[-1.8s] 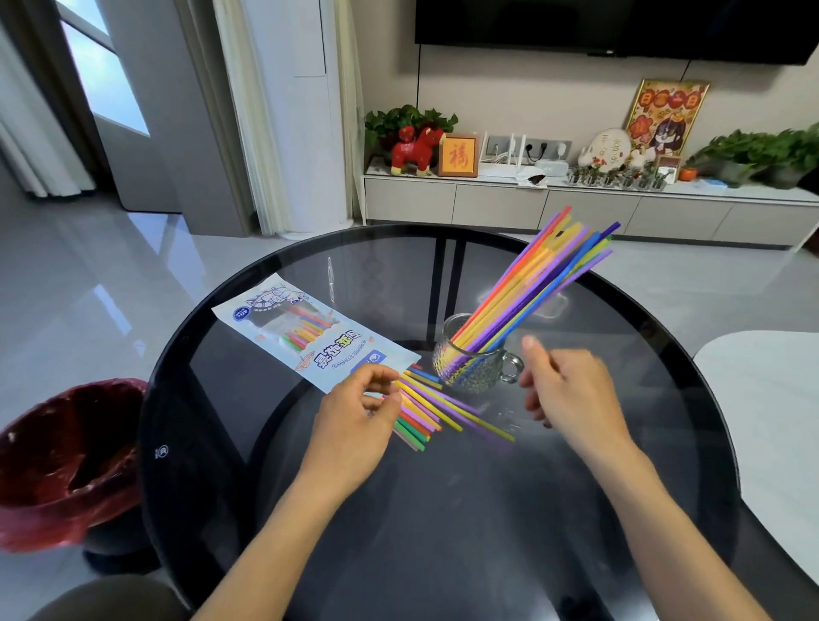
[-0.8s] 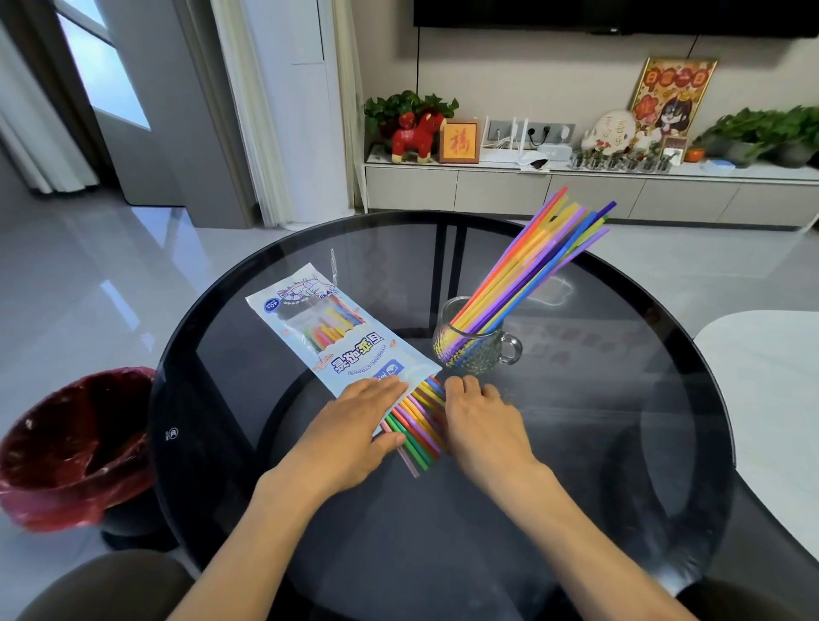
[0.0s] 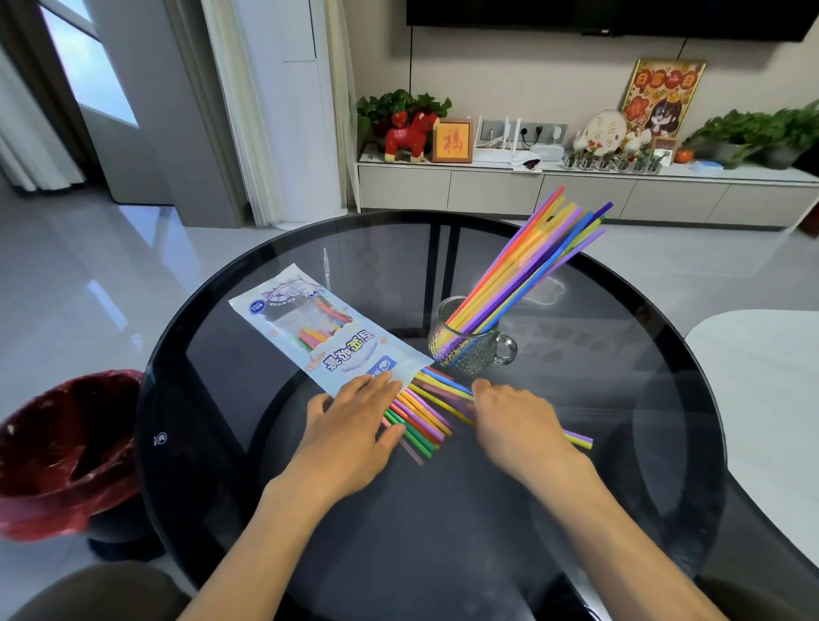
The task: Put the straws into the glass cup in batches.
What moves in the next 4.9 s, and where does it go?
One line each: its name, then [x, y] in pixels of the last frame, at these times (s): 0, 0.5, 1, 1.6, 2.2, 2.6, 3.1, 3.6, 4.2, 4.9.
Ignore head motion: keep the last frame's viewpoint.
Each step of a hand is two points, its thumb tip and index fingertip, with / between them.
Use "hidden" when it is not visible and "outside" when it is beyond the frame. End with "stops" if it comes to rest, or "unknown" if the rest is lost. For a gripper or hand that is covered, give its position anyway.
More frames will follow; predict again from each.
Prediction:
light blue plastic straw bag: [326, 335] [286, 334] [279, 331] [279, 331] [279, 331] [279, 331] [279, 331] [279, 331] [287, 330] [284, 338]
bunch of blue, lime, purple and pink straws: [463, 394] [504, 375] [471, 351] [356, 295] [471, 343] [464, 344] [545, 292] [515, 275] [537, 290] [537, 290]
left hand: [403, 415]/[398, 369] [388, 393]/[375, 354] [393, 397]/[398, 327] [402, 336]/[426, 340] [438, 420]/[461, 427] [437, 458]/[454, 460] [409, 392]/[428, 363] [389, 373]/[407, 360] [411, 386]/[408, 354] [390, 414]/[381, 375]
right hand: [486, 410]/[482, 399] [563, 408]/[577, 427] [488, 394]/[498, 417] [507, 329]/[501, 374] [472, 364]/[471, 346] [439, 381]/[424, 380] [516, 292]/[509, 296] [494, 274]/[495, 297] [518, 308]/[520, 345] [501, 395]/[511, 407]

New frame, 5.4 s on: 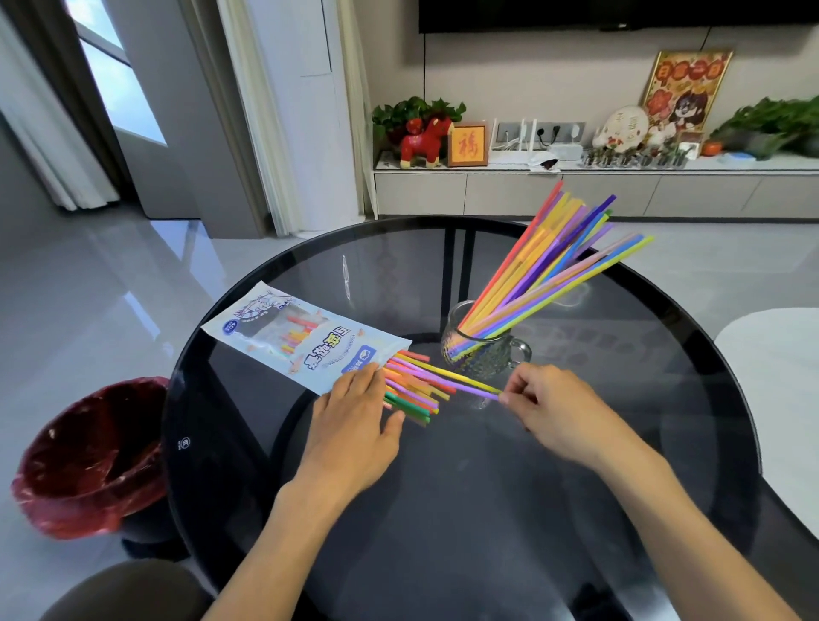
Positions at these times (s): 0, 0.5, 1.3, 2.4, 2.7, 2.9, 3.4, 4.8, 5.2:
light blue plastic straw bag: [305, 339] [355, 342] [364, 343] [293, 333] stops
bunch of red, purple and yellow straws: hidden [449, 400] [443, 408] [467, 379] [473, 373] [423, 317] [529, 348] [509, 269] [507, 270]
left hand: [401, 402]/[382, 357] [428, 425]/[426, 379] [433, 436]/[430, 384] [388, 401]/[421, 323] [445, 377]/[464, 362] [430, 374]/[456, 367] [448, 419]/[463, 403] [411, 396]/[418, 364] [404, 411]/[413, 378]
right hand: [502, 393]/[516, 408] [468, 389]/[477, 390] [472, 426]/[469, 398] [478, 402]/[481, 429] [546, 314]/[502, 398] [520, 333]/[492, 329] [511, 336]/[496, 335] [511, 247]/[508, 270] [527, 236]/[525, 300]

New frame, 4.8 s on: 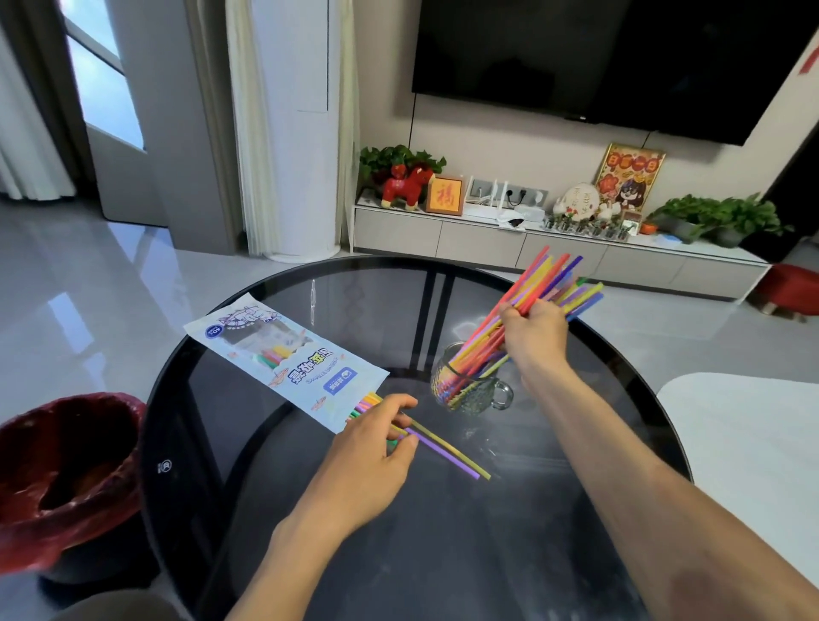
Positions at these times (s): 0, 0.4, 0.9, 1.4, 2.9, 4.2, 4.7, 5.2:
light blue plastic straw bag: [287, 359] [287, 359] [287, 359] [299, 364] [274, 381] [289, 369] stops
bunch of red, purple and yellow straws: [505, 320] [507, 323] [535, 333] [535, 333] [535, 333] [535, 333] [535, 333] hidden
bunch of mostly yellow and purple straws: hidden hidden [427, 436] [409, 429] [445, 409] [457, 342] [472, 389] [550, 305]
left hand: [413, 429]/[421, 399] [407, 443]/[417, 412] [416, 433]/[423, 403] [368, 451]/[376, 401] [353, 423]/[360, 378] [450, 382]/[468, 384] [469, 453]/[470, 455] [440, 379]/[444, 372]
right hand: [505, 300]/[502, 320] [524, 294]/[517, 348] [502, 366]/[514, 392] [457, 472]/[465, 465] [494, 424]/[509, 433] [495, 382]/[477, 366] [465, 381]/[452, 370] [554, 284]/[543, 288]

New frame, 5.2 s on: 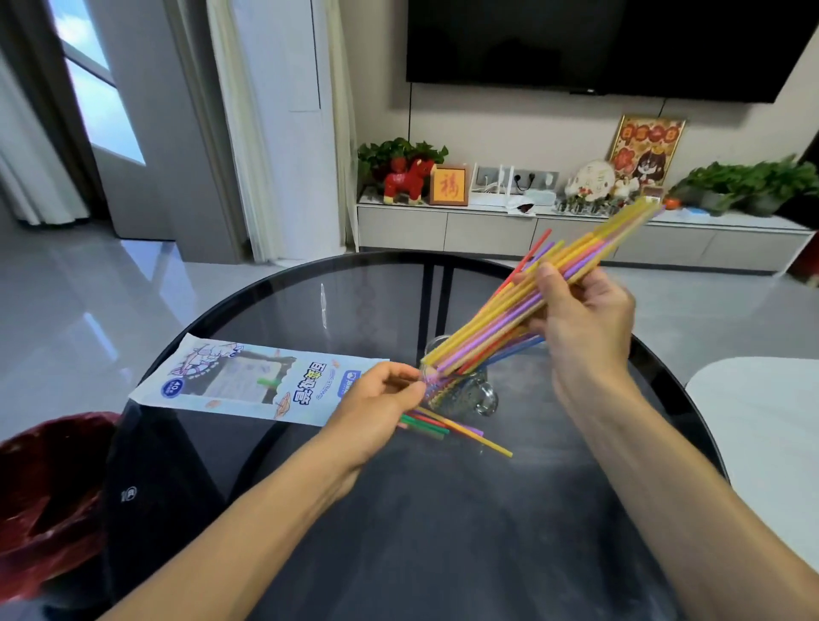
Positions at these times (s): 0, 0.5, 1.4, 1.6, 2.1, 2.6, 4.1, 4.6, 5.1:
light blue plastic straw bag: [258, 382] [258, 382] [258, 382] [258, 382] [258, 382] [264, 401] [293, 377] [286, 371] [286, 371]
bunch of mostly yellow and purple straws: [535, 292] [498, 306] hidden hidden hidden hidden hidden hidden hidden
bunch of green, red and purple straws: [425, 424] [425, 424] [425, 424] [425, 424] [425, 424] [410, 447] [455, 356] [419, 430] [419, 387]
large bundle of multicolored straws: [502, 320] [502, 320] [535, 299] [544, 306] [551, 304] [513, 320] stops
glass cup with handle: [454, 379] [454, 379] [454, 379] [460, 391] [474, 379] [463, 387] stops
left hand: [422, 384]/[427, 376] [410, 385]/[417, 374] [495, 363]/[485, 324] [484, 395]/[486, 344] [500, 408]/[467, 327] [365, 489]/[387, 403] [362, 446]/[366, 396] [374, 401]/[403, 378] [436, 475]/[452, 483]
right hand: [544, 266]/[531, 272] [498, 290]/[494, 313] [486, 326]/[500, 312] [464, 331]/[476, 321] [470, 340]/[486, 327] [441, 474]/[472, 457] [476, 402]/[486, 419] [404, 398]/[397, 472] [412, 384]/[393, 367]

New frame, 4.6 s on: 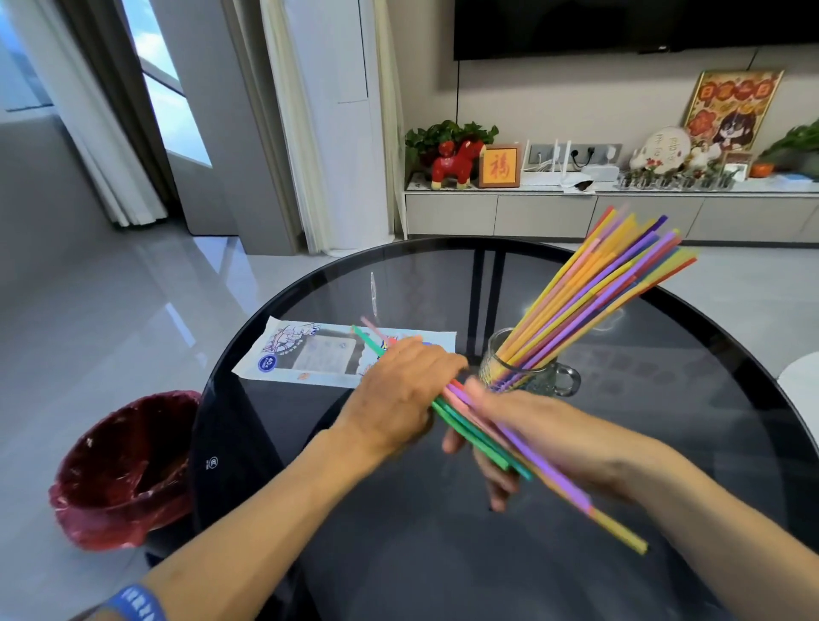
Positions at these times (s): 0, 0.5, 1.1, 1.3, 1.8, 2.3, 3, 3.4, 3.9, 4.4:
bunch of green, red and purple straws: [473, 416] [474, 373] [573, 278] [609, 255] [598, 268] [621, 249] [630, 263] [558, 285] [566, 279] hidden
single yellow straw: hidden hidden hidden hidden hidden hidden hidden [511, 328] [322, 410] [356, 414]
large bundle of multicolored straws: [578, 301] [578, 301] [578, 301] [578, 301] [578, 301] [578, 301] [578, 301] [596, 290] [609, 294] [568, 303]
left hand: [428, 387]/[456, 365] [492, 461]/[508, 470] [467, 391]/[474, 377] [437, 370]/[456, 364] [496, 421]/[497, 425] [453, 377]/[441, 357] [461, 386]/[459, 368] [463, 388]/[471, 367] [491, 349]/[482, 318] [348, 414]/[343, 416]
right hand: [459, 384]/[453, 457] [467, 370]/[448, 353] [532, 288]/[522, 283] [593, 241]/[578, 244] [595, 250]/[576, 249] [611, 242]/[596, 241] [610, 260]/[591, 263] [557, 254]/[569, 316] [570, 291]/[575, 346] [533, 328]/[551, 384]

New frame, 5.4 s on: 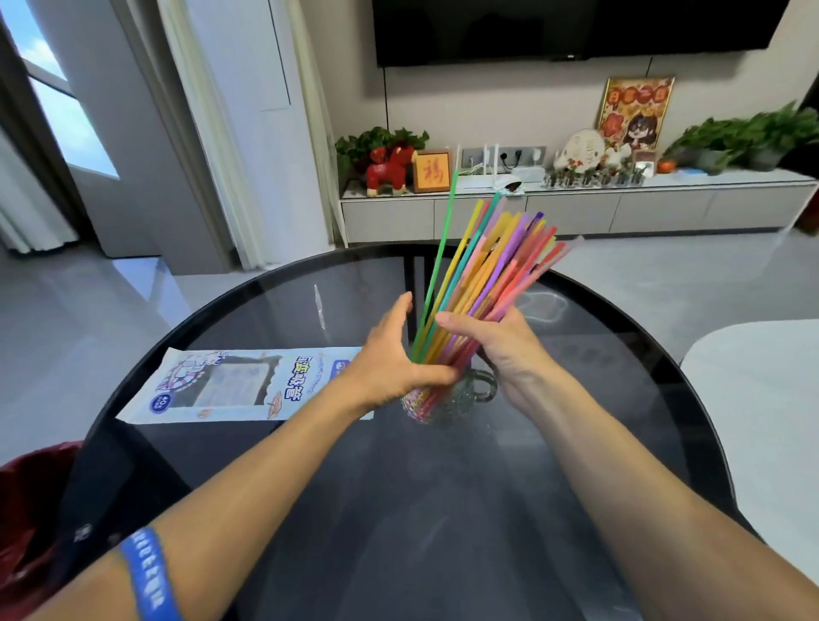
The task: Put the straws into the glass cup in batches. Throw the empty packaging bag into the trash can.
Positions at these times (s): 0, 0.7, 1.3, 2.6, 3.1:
light blue plastic straw bag: [250, 385] [250, 385] [250, 385] outside [10, 482]
large bundle of multicolored straws: [480, 294] [474, 293] [479, 294] [448, 335] [448, 335]
glass cup with handle: [439, 389] [444, 386] [446, 382] [418, 395] [418, 395]
left hand: [459, 375]/[422, 301] [469, 395]/[448, 338] [465, 400]/[434, 325] outside outside
right hand: [434, 326]/[454, 295] [422, 323]/[448, 297] [422, 379]/[449, 340] [252, 531]/[251, 470] [264, 534]/[260, 489]

